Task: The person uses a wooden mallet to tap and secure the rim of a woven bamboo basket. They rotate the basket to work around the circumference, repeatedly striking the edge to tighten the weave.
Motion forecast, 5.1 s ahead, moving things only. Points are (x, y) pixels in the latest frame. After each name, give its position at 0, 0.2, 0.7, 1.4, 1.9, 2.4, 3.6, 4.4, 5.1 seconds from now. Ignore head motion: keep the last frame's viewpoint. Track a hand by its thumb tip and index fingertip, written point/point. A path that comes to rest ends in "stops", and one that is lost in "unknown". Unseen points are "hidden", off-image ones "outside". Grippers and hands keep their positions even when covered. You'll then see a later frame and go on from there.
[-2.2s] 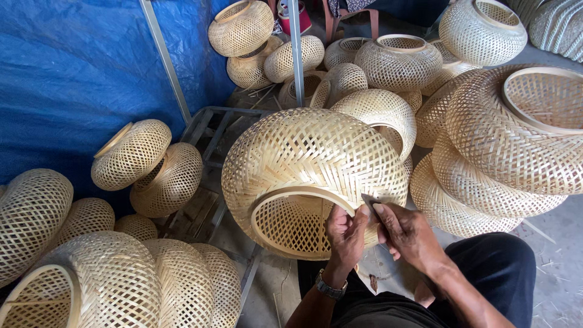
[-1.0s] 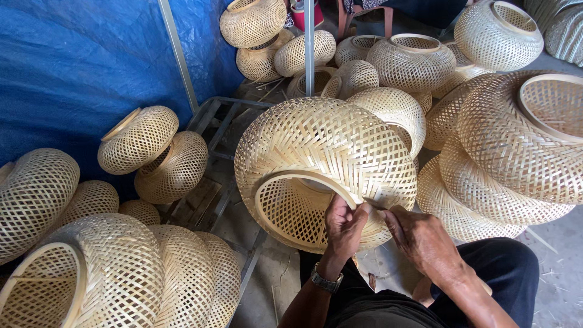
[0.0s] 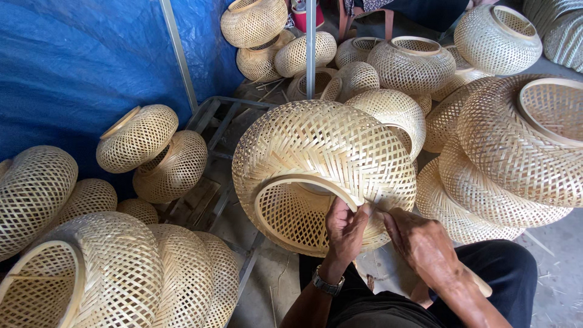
round woven bamboo basket: (324, 176) (324, 176) (340, 182) (350, 188) (350, 186) (350, 186) (340, 177) stops
knife with wooden handle: (430, 248) (425, 247) (448, 207) (446, 191) (449, 183) (443, 187) (488, 199) (479, 205) (464, 206)
left hand: (366, 207)/(363, 194) (366, 207)/(365, 196) (360, 203)/(361, 191) (378, 205)/(373, 205) (378, 210)/(373, 197) (382, 210)/(377, 198) (365, 193)/(363, 182) (365, 191)/(361, 181) (365, 197)/(359, 179)
right hand: (386, 220)/(392, 220) (387, 218)/(392, 216) (406, 215)/(404, 182) (393, 211)/(379, 186) (392, 211)/(374, 186) (389, 208)/(375, 182) (420, 200)/(412, 168) (418, 205)/(380, 197) (422, 207)/(384, 188)

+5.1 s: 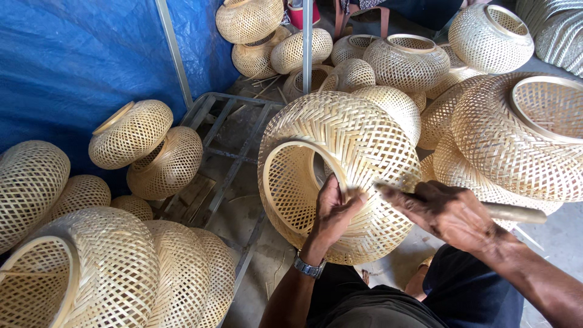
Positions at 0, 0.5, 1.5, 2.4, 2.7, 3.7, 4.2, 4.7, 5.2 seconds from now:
knife with wooden handle: (462, 204) (457, 187) (449, 195) (444, 202) (446, 202) (438, 198) (463, 220) (457, 192) (460, 186)
left hand: (364, 195)/(357, 178) (367, 197)/(359, 177) (368, 201)/(362, 182) (370, 197)/(363, 182) (369, 197)/(363, 179) (367, 199)/(356, 180) (368, 203)/(360, 185) (371, 204)/(361, 188) (372, 204)/(364, 188)
right hand: (420, 206)/(383, 187) (436, 184)/(441, 178) (403, 222)/(389, 187) (394, 224)/(380, 198) (393, 228)/(377, 199) (403, 202)/(393, 188) (410, 190)/(422, 157) (411, 198)/(401, 179) (434, 190)/(400, 183)

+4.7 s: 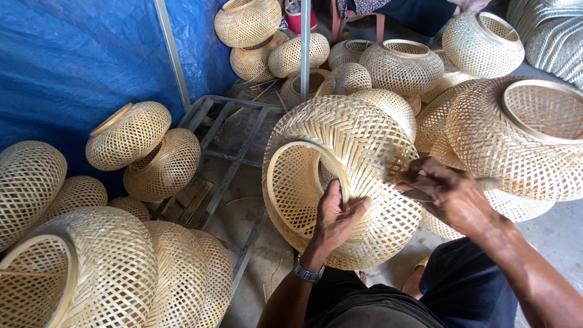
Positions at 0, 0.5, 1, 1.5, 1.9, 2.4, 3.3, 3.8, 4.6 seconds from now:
round woven bamboo basket: (343, 181) (345, 180) (346, 183) (348, 184) (344, 167) (326, 165) (324, 164) (324, 165) (309, 167)
knife with wooden handle: (451, 189) (454, 183) (457, 190) (463, 210) (458, 208) (440, 216) (405, 220) (394, 221) (391, 240)
left hand: (368, 201)/(358, 185) (370, 201)/(362, 185) (373, 205)/(362, 187) (340, 168)/(350, 168) (353, 176)/(354, 159) (343, 179)/(333, 165) (340, 177)/(330, 163) (343, 179)/(333, 167) (339, 178)/(325, 165)
right hand: (407, 194)/(397, 176) (429, 187)/(397, 180) (410, 194)/(406, 170) (415, 196)/(425, 155) (413, 196)/(424, 155) (422, 202)/(417, 178) (373, 207)/(376, 178) (380, 215)/(366, 193) (360, 205)/(365, 170)

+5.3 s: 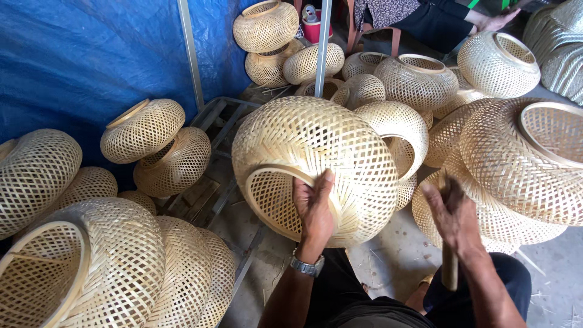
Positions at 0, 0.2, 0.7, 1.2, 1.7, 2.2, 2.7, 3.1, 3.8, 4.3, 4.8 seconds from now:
round woven bamboo basket: (315, 171) (323, 172) (331, 175) (326, 174) (325, 174) (325, 175) (325, 176) (334, 180) (340, 179) (339, 176) (335, 165)
knife with wooden handle: (449, 232) (448, 232) (421, 209) (407, 255) (399, 266) (397, 263) (419, 258) (417, 192) (439, 184) (441, 194) (428, 204)
left hand: (331, 177)/(315, 162) (342, 180)/(320, 161) (350, 189)/(312, 162) (333, 187)/(305, 162) (298, 176)/(326, 161) (349, 189)/(296, 165) (292, 187)/(343, 185) (314, 185)/(334, 177) (348, 201)/(305, 157) (348, 198)/(302, 159) (342, 193)/(299, 158)
right hand: (428, 188)/(437, 176) (423, 202)/(423, 189) (387, 199)/(398, 167) (377, 237)/(372, 203) (375, 248)/(368, 196) (373, 247)/(368, 196) (387, 241)/(377, 206) (394, 198)/(381, 185) (404, 195)/(380, 189) (408, 190)/(404, 181) (390, 208)/(391, 194)

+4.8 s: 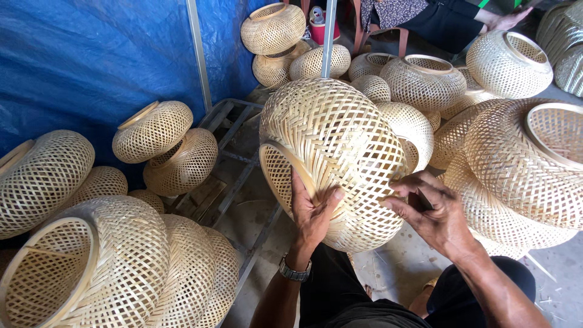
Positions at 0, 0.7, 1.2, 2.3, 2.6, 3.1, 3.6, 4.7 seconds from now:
round woven bamboo basket: (333, 164) (345, 179) (335, 169) (334, 163) (333, 163) (331, 162) (329, 163) (342, 179)
knife with wooden handle: (426, 202) (416, 201) (443, 217) (419, 204) (418, 209) (427, 200) (416, 200) (414, 195)
left hand: (340, 192)/(299, 157) (337, 185)/(319, 151) (326, 182)/(299, 150) (330, 185)/(300, 154) (330, 189)/(298, 156) (335, 194)/(297, 158) (335, 197)/(300, 159) (340, 205)/(314, 164)
right hand: (388, 206)/(390, 193) (385, 222)/(373, 204) (413, 191)/(413, 182) (380, 205)/(387, 191) (385, 207)/(386, 198) (398, 196)/(394, 185) (390, 200)/(393, 186) (383, 218)/(372, 192)

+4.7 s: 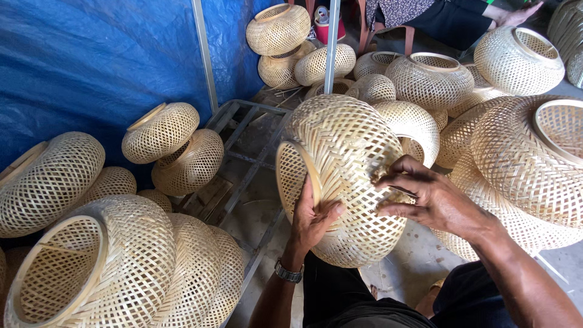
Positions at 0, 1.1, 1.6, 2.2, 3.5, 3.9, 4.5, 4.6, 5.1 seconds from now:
round woven bamboo basket: (343, 179) (344, 175) (346, 178) (347, 178) (341, 174) (340, 165) (345, 167) (348, 166) (346, 170)
knife with wooden handle: (414, 195) (441, 215) (443, 200) (428, 201) (447, 210) (433, 225) (438, 227) (440, 228) (436, 232)
left hand: (341, 205)/(316, 164) (315, 172)/(328, 161) (353, 177)/(348, 160) (352, 176)/(349, 162) (342, 172)/(338, 158) (341, 173)/(340, 157) (354, 191)/(349, 177) (325, 178)/(331, 176) (370, 185)/(359, 171)
right hand: (384, 218)/(373, 192) (403, 196)/(414, 156) (405, 214)/(402, 189) (395, 222)/(385, 188) (403, 199)/(409, 174) (396, 210)/(416, 162) (411, 210)/(423, 169) (414, 210)/(425, 170) (412, 218)/(426, 176)

